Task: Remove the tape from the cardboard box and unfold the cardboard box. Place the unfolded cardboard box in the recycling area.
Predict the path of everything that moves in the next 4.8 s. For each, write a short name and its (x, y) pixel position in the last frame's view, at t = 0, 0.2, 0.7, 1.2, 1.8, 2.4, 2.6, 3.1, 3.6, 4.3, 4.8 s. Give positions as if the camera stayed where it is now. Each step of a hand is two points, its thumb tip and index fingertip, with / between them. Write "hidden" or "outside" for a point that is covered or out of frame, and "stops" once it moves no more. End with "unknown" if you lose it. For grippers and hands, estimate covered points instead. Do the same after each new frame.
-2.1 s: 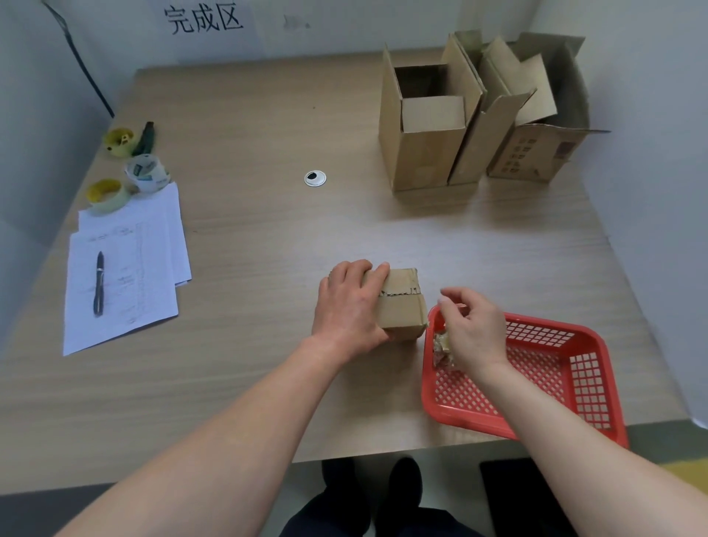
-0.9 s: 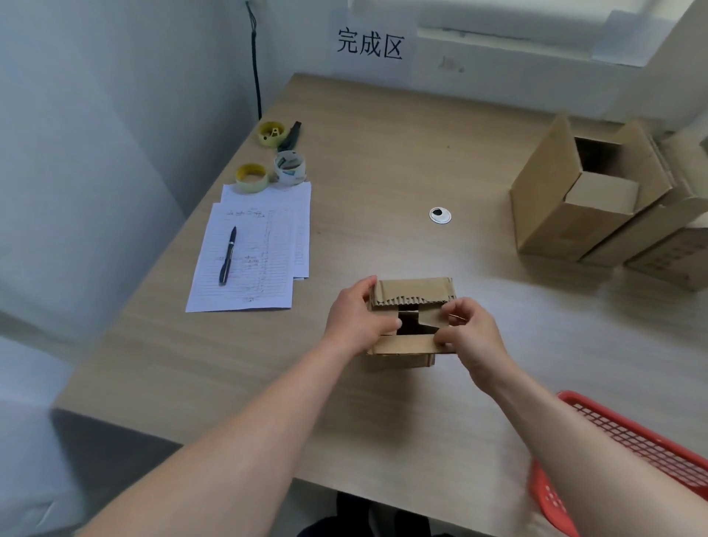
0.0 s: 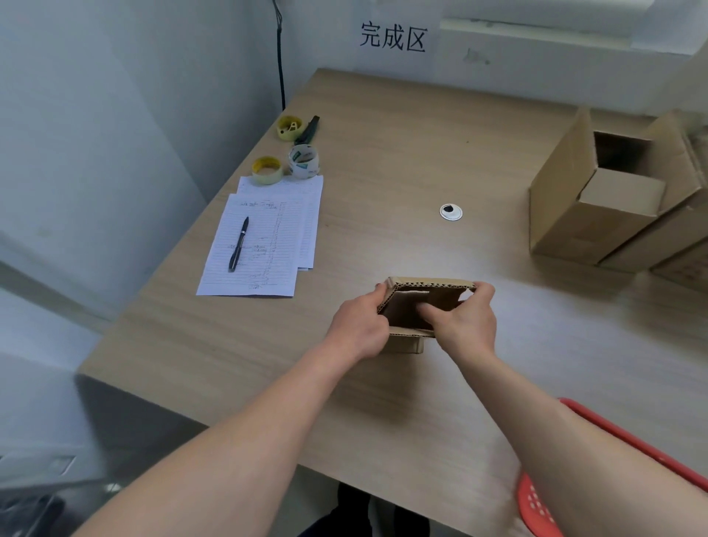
small cardboard box with red-printed label: (420, 313) (429, 313) (431, 312) (411, 313) (386, 381) (376, 375) (376, 375) (378, 381) (378, 372) (278, 449) outside
left hand: (369, 318)/(384, 278) (373, 321)/(392, 285) (381, 321)/(396, 291) (350, 309)/(369, 284) (356, 421)/(354, 406) (349, 390)/(323, 349) (361, 370)/(341, 331) (372, 378)/(355, 343) (359, 382)/(324, 354) (232, 521)/(192, 482) outside
right hand: (423, 304)/(469, 288) (449, 309)/(485, 299) (454, 297)/(485, 295) (469, 317)/(455, 291) (439, 401)/(438, 367) (425, 383)/(415, 339) (395, 361)/(399, 335) (373, 366)/(377, 333) (405, 356)/(411, 322) (324, 422)/(314, 391) outside

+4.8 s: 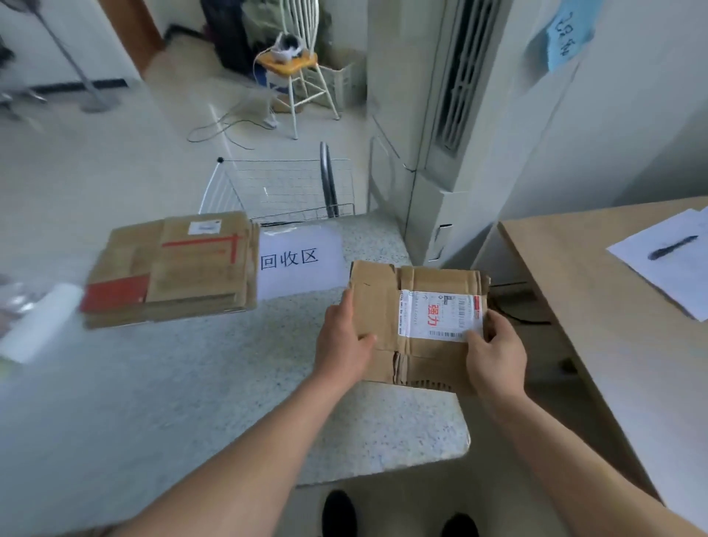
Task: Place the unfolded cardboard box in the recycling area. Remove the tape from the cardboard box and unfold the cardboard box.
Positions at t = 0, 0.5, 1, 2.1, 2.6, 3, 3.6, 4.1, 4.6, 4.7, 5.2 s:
small cardboard box with red-printed label: (416, 327) (294, 310) (219, 295) (195, 272) (195, 271) (185, 266) (185, 266) hidden hidden hidden hidden
left hand: (373, 331)/(349, 281) (240, 330)/(222, 316) (159, 309)/(145, 297) (165, 263)/(165, 243) (164, 259)/(165, 240) (205, 259)/(208, 248) (570, 364)/(529, 340) outside outside outside outside
right hand: (472, 321)/(482, 306) (331, 286)/(338, 284) (236, 281)/(251, 266) (183, 257)/(196, 236) (182, 255)/(194, 238) (237, 257)/(243, 246) (608, 378)/(614, 375) outside outside outside outside

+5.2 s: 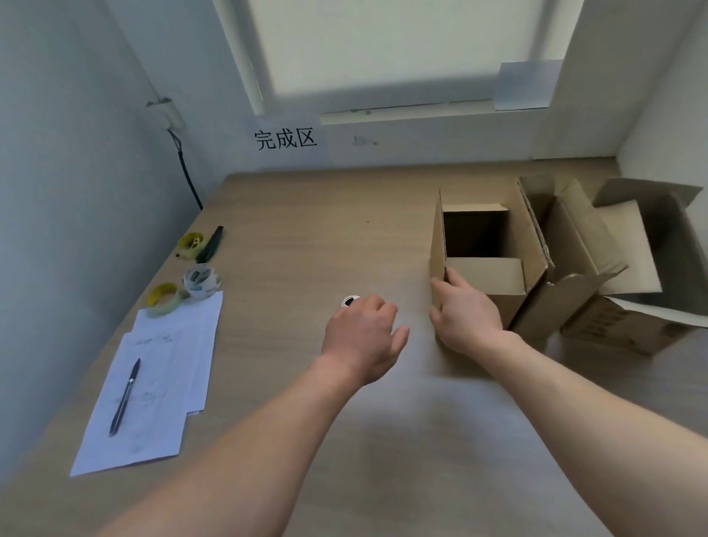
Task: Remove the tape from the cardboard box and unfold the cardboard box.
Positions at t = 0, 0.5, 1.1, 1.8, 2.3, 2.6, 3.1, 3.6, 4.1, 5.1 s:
medium brown cardboard box: (485, 260) (411, 334) (432, 339) (400, 349) (329, 393) (323, 381) (322, 393) (323, 392) (329, 390) (334, 389)
strip of clear packing tape: hidden hidden hidden hidden hidden hidden (328, 441) (345, 434) (338, 440) (298, 471)
left hand: (406, 320)/(388, 317) (339, 344)/(299, 300) (313, 398)/(308, 351) (334, 364)/(327, 354) (234, 414)/(257, 426) (220, 409)/(231, 377) (324, 398)/(326, 365) (325, 390)/(327, 357) (318, 372)/(336, 347) (306, 378)/(325, 353)
right hand: (431, 300)/(430, 283) (465, 333)/(465, 349) (429, 379)/(472, 361) (446, 339)/(460, 332) (375, 405)/(370, 386) (379, 403)/(382, 408) (342, 399)/(366, 430) (389, 406)/(379, 442) (363, 460)/(375, 453) (291, 494)/(287, 472)

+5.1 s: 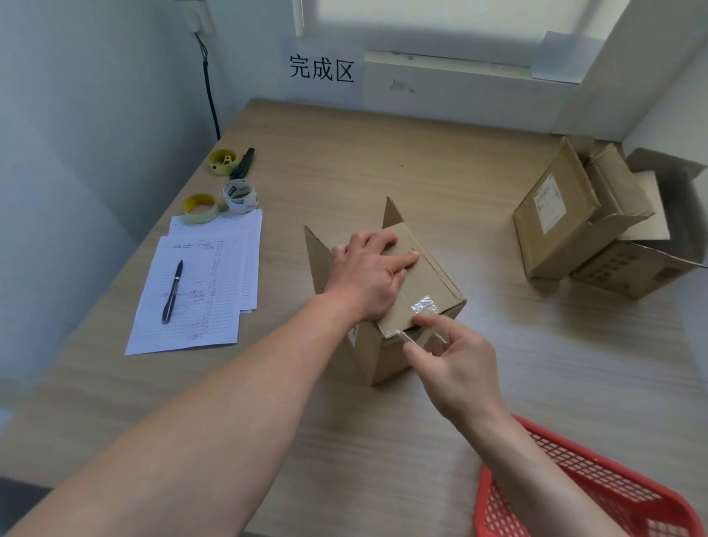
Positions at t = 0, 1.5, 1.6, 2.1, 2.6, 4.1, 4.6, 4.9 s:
strip of clear packing tape: (412, 327) (394, 349) (393, 349) (395, 351) (402, 348) (429, 308) (439, 304) (438, 304)
left hand: (405, 264)/(418, 247) (401, 265)/(417, 251) (400, 266)/(415, 250) (404, 267)/(418, 250) (405, 266)/(420, 251) (411, 321)/(417, 254) stops
right hand: (406, 342)/(405, 325) (391, 354)/(419, 356) (394, 354)/(426, 346) (403, 352)/(415, 343) (401, 373)/(399, 370) (434, 296)/(448, 301) (430, 300)/(448, 298) (410, 305)/(448, 298)

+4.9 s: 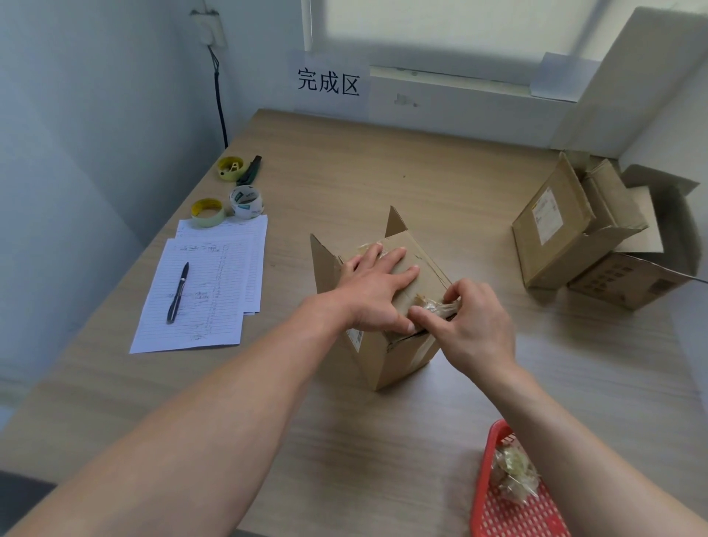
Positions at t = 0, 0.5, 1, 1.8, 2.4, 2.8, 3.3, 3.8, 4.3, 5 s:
medium brown cardboard box: (385, 303) (385, 304) (386, 304) (376, 305) (359, 307) (360, 310) (362, 310) (406, 289) (381, 309) (335, 328)
strip of clear packing tape: (438, 308) (439, 312) (444, 308) (438, 311) (432, 311) (434, 313) (436, 316) (432, 267) (361, 296) (294, 332)
left hand: (414, 322)/(419, 262) (412, 326)/(419, 264) (411, 325)/(417, 263) (413, 323)/(407, 261) (420, 322)/(388, 268) (415, 319)/(383, 268) (425, 327)/(379, 264) (435, 334)/(387, 218) (359, 319)/(321, 255) (289, 347)/(254, 303)
right hand: (410, 309)/(448, 303) (436, 294)/(449, 300) (443, 306)/(454, 288) (438, 314)/(452, 296) (420, 305)/(416, 303) (424, 288)/(427, 301) (457, 311)/(450, 314) (435, 235)/(445, 246) (363, 267)/(378, 275) (279, 313)/(308, 319)

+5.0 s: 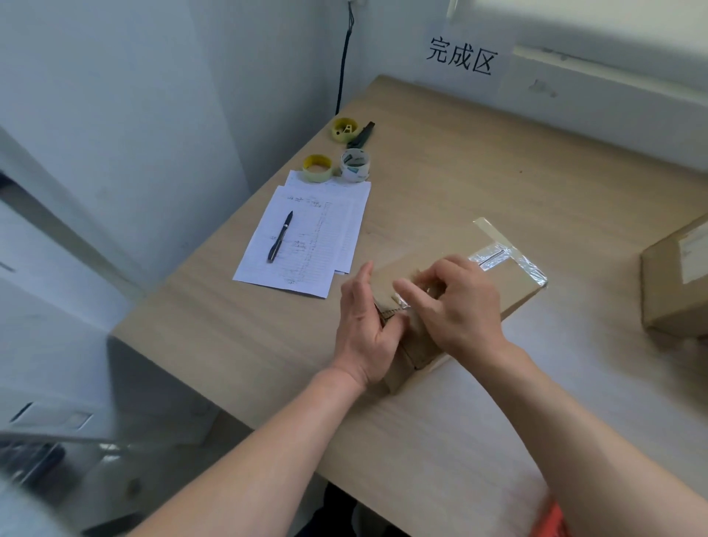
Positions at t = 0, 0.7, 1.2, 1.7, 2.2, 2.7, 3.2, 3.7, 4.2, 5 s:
medium brown cardboard box: (448, 308) (448, 304) (452, 307) (449, 310) (451, 324) (456, 322) (452, 327) (451, 329) (458, 334) (448, 369)
strip of clear packing tape: (407, 300) (424, 284) (440, 277) (457, 272) (480, 282) (510, 272) (513, 286) (507, 287) (518, 279) (518, 331)
left hand: (401, 313)/(369, 262) (405, 310)/(369, 258) (408, 311)/(373, 260) (407, 312)/(374, 261) (424, 300)/(423, 258) (466, 343)/(426, 256) (454, 347)/(436, 262) (454, 352)/(454, 262) (457, 362)/(455, 265) (435, 399)/(448, 304)
right hand: (399, 277)/(421, 292) (438, 263)/(438, 254) (452, 258)/(449, 248) (467, 259)/(468, 264) (491, 252)/(498, 263) (530, 248)/(530, 247) (493, 278)/(525, 256) (519, 269)/(523, 289) (527, 271)/(535, 296) (539, 326)/(531, 339)

